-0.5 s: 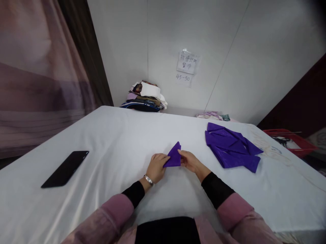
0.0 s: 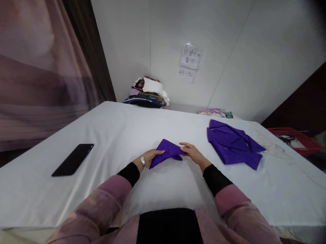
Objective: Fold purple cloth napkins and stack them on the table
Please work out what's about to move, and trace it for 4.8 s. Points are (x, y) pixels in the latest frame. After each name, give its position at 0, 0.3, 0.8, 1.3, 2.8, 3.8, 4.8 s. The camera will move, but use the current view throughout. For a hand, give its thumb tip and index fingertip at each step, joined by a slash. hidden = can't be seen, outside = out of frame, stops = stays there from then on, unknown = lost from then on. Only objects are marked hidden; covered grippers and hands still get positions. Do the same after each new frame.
purple cloth napkin: (167, 150) (168, 148) (164, 152) (166, 149) (160, 153) (159, 154) (165, 152)
left hand: (166, 151)/(168, 153) (165, 148)/(167, 149) (161, 151)/(159, 151) (158, 153)/(157, 147) (146, 165)/(147, 163) (141, 165)/(143, 167) (169, 156)/(167, 146)
right hand: (180, 149)/(179, 144) (181, 143)/(176, 144) (176, 151)/(175, 149) (159, 168)/(157, 155) unknown

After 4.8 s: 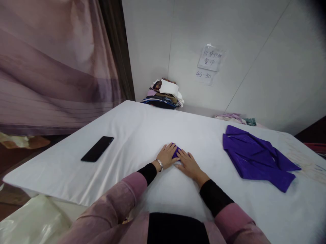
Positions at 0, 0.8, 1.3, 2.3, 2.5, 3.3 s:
purple cloth napkin: (176, 153) (179, 153) (180, 150) (177, 152) (178, 152) (172, 160)
left hand: (179, 158)/(178, 148) (179, 159)/(177, 147) (173, 158)/(176, 148) (175, 152)/(174, 146) (175, 146)/(174, 147) (171, 150)/(173, 151)
right hand: (176, 166)/(176, 153) (189, 168)/(190, 156) (167, 158)/(170, 144) (186, 167)/(188, 153) (186, 167)/(188, 152) (186, 157)/(187, 157)

